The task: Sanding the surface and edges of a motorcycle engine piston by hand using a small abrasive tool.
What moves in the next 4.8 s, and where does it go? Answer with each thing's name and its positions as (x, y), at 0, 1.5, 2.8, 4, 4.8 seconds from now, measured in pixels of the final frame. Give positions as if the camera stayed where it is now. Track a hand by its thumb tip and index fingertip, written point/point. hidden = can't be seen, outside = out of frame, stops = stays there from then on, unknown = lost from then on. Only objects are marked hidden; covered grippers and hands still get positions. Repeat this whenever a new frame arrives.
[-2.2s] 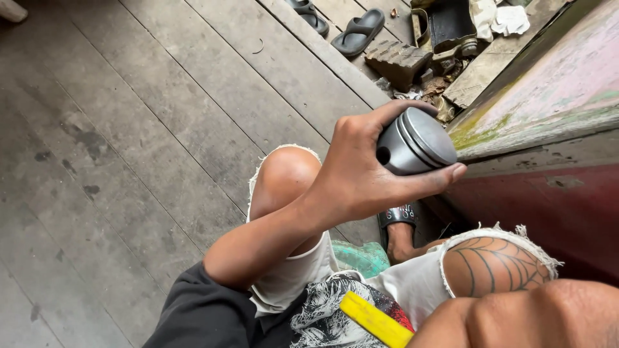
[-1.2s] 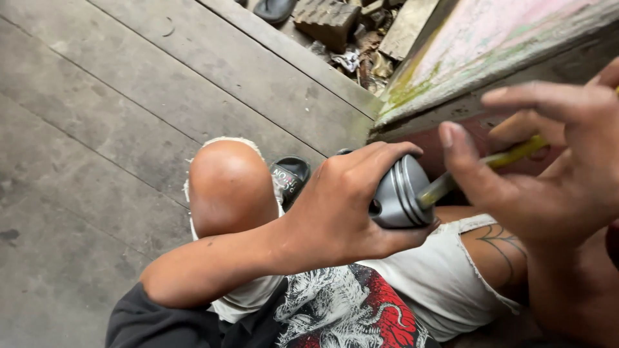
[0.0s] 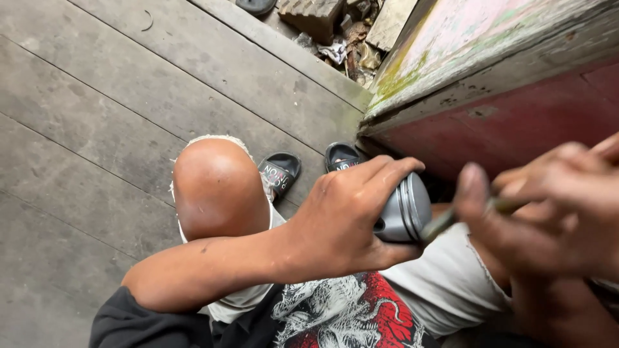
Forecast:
yellow-handled abrasive tool: (513, 201) (510, 208) (513, 192) (517, 214) (522, 179)
left hand: (413, 237)/(419, 162) (415, 232)/(415, 163) (410, 236)/(415, 165) (410, 238)/(416, 168) (439, 235)/(432, 157)
right hand: (460, 195)/(494, 230) (454, 187)/(476, 214) (468, 172)/(480, 213) (435, 196)/(455, 232) (519, 129)/(547, 128)

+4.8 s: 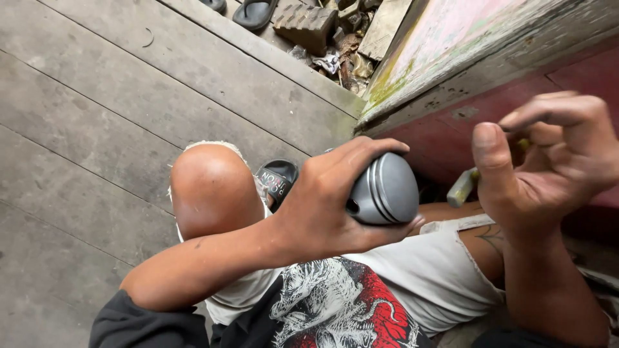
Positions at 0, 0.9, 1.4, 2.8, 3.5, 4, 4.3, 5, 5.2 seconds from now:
grey metal piston: (383, 189) (412, 49) (372, 105) (352, 153) (351, 133) (355, 132) (356, 132) (355, 129) (358, 134)
yellow-handled abrasive tool: (495, 166) outside (456, 71) (426, 123) (433, 92) (436, 103) (422, 106) (441, 101) (449, 97)
left hand: (414, 222)/(403, 147) outside/(434, 17) (363, 58)/(401, 90) (362, 125)/(368, 151) (365, 150)/(350, 94) (369, 140)/(353, 94) (369, 145)/(353, 93) (375, 135)/(353, 94) (375, 147)/(358, 96)
right hand: (489, 119)/(514, 117) outside (426, 84)/(438, 77) (397, 126)/(415, 140) (380, 107)/(397, 109) (389, 110)/(402, 121) (396, 104)/(404, 110) (400, 119)/(416, 129) (408, 116)/(420, 122)

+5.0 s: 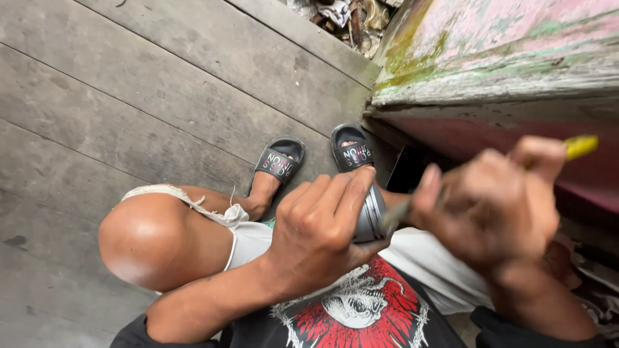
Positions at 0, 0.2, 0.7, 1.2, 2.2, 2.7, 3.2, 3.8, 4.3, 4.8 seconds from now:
grey metal piston: (368, 214) (371, 217) (372, 220) (366, 213) (370, 198) (370, 193) (368, 204) (371, 213) (375, 206) (380, 201)
yellow-handled abrasive tool: (488, 184) (500, 173) (471, 222) (488, 176) (470, 166) (464, 175) (485, 177) (457, 202) (475, 175) (476, 195)
left hand: (393, 219)/(367, 167) (391, 230)/(373, 170) (393, 223)/(371, 166) (385, 223)/(369, 167) (384, 221)/(371, 157) (396, 214)/(369, 154) (383, 218)/(369, 160) (389, 231)/(376, 165) (403, 227)/(376, 162) (404, 231)/(387, 165)
right hand: (427, 192)/(448, 219) (438, 180)/(455, 206) (422, 190)/(441, 228) (432, 177)/(453, 213) (402, 158)/(412, 173) (400, 169)/(413, 174) (404, 172)/(420, 184) (397, 191)/(427, 185) (422, 177)/(448, 163) (441, 208)/(449, 182)

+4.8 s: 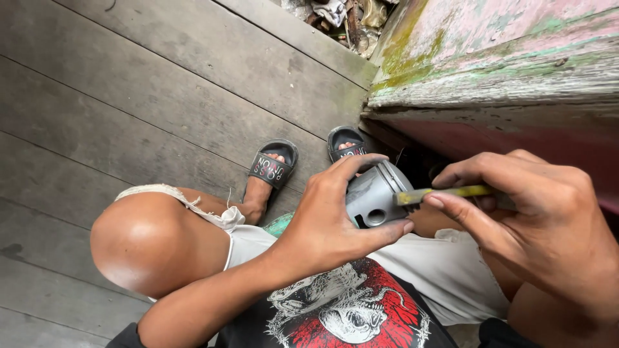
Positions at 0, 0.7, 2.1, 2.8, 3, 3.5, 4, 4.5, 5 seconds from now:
grey metal piston: (378, 197) (378, 197) (391, 195) (386, 188) (385, 188) (377, 197) (363, 177) stops
yellow-handled abrasive tool: (474, 191) (493, 185) (479, 204) (506, 155) (506, 156) (473, 205) (481, 206) (490, 199) (488, 198)
left hand: (402, 227)/(385, 161) (390, 226)/(385, 156) (412, 227)/(398, 155) (409, 227)/(392, 153) (400, 217)/(389, 150) (364, 160)/(391, 154) (353, 149)/(380, 151) (362, 155)/(374, 144) (375, 166)/(369, 141)
right hand: (439, 204)/(447, 179) (449, 214)/(460, 192) (454, 205)/(460, 181) (449, 223)/(448, 204) (449, 218)/(452, 196) (426, 224)/(433, 199) (413, 232)/(431, 215) (401, 213)/(416, 218) (405, 210)/(413, 215)

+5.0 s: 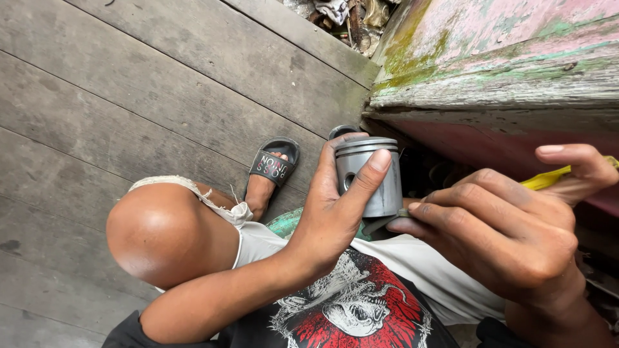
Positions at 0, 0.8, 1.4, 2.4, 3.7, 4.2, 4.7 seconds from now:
grey metal piston: (368, 178) (365, 169) (362, 166) (376, 184) (376, 185) (361, 167) (427, 227)
yellow-handled abrasive tool: (491, 195) (500, 201) (589, 154) (479, 202) (469, 206) (432, 184) (513, 225)
left hand: (379, 164)/(371, 140) (362, 150)/(372, 141) (360, 151)/(366, 135) (359, 151)/(391, 163) (361, 145)/(397, 160) (347, 150)/(386, 148) (411, 258)/(411, 163)
right hand: (408, 209)/(417, 213) (416, 205)/(438, 203) (540, 170)/(561, 157) (423, 232)/(437, 233) (425, 214)/(442, 208) (374, 217)/(406, 170) (480, 228)/(462, 203)

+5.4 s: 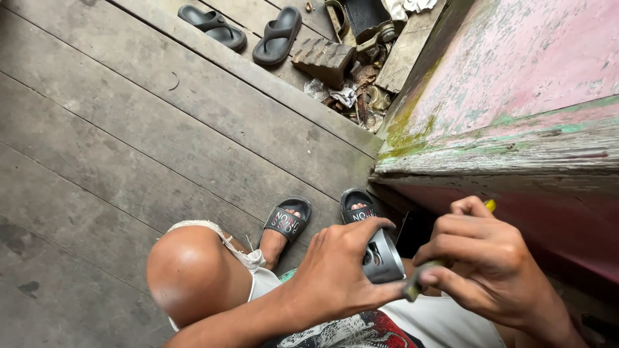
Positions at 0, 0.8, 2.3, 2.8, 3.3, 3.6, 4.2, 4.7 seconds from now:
grey metal piston: (381, 258) (381, 251) (369, 265) (369, 255) (371, 261) (369, 255) (372, 270) (373, 264)
yellow-handled abrasive tool: (450, 248) (471, 228) (431, 249) (441, 222) (442, 236) (448, 228) (446, 224) (443, 223)
left hand: (404, 281)/(386, 226) (400, 274)/(383, 211) (391, 279)/(378, 218) (380, 272)/(370, 210) (392, 282)/(378, 221) (383, 283)/(377, 218) (403, 304)/(385, 234) (392, 291)/(380, 230)
right hand: (416, 281)/(421, 270) (398, 262)/(428, 254) (387, 269)/(412, 259) (388, 267)/(417, 260) (393, 256)/(416, 254) (393, 275)/(420, 269) (402, 258)/(431, 248) (399, 261)/(426, 252)

